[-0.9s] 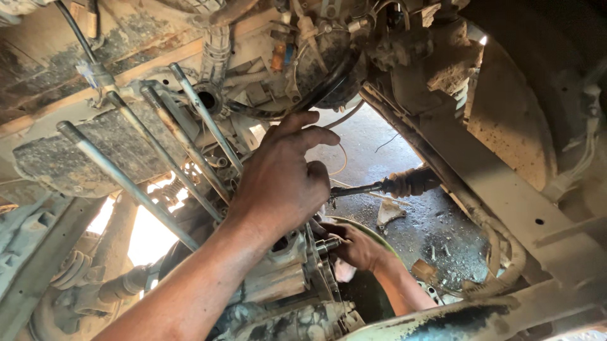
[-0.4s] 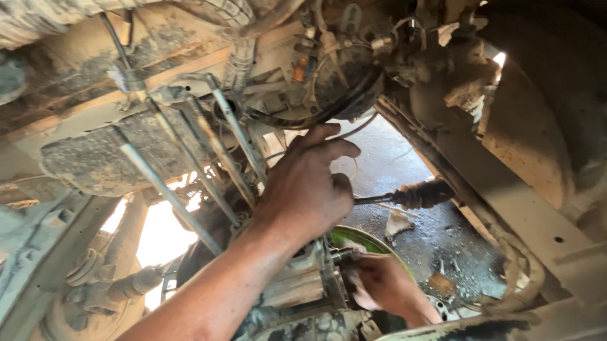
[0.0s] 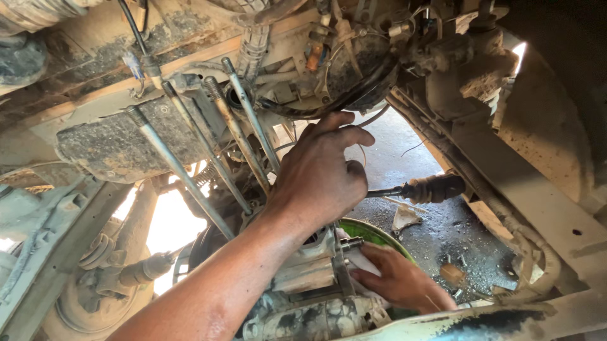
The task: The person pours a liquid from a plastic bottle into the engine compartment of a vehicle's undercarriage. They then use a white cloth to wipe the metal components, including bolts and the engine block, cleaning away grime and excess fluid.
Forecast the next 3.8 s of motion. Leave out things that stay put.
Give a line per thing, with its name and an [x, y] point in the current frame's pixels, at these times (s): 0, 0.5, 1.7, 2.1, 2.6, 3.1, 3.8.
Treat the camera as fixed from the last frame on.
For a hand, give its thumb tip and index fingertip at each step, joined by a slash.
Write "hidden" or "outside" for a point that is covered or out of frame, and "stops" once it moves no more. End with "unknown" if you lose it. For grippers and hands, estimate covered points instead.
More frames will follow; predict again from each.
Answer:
white cloth rag: [360, 262] [361, 269] [364, 283] [388, 252] [387, 237] [360, 238] [383, 240]
right hand: [353, 277]/[347, 263] [350, 283]/[351, 275] [386, 305]/[368, 287] [377, 244]/[367, 222] [370, 247]/[370, 219] [347, 255]/[346, 208] [385, 239]/[384, 213]

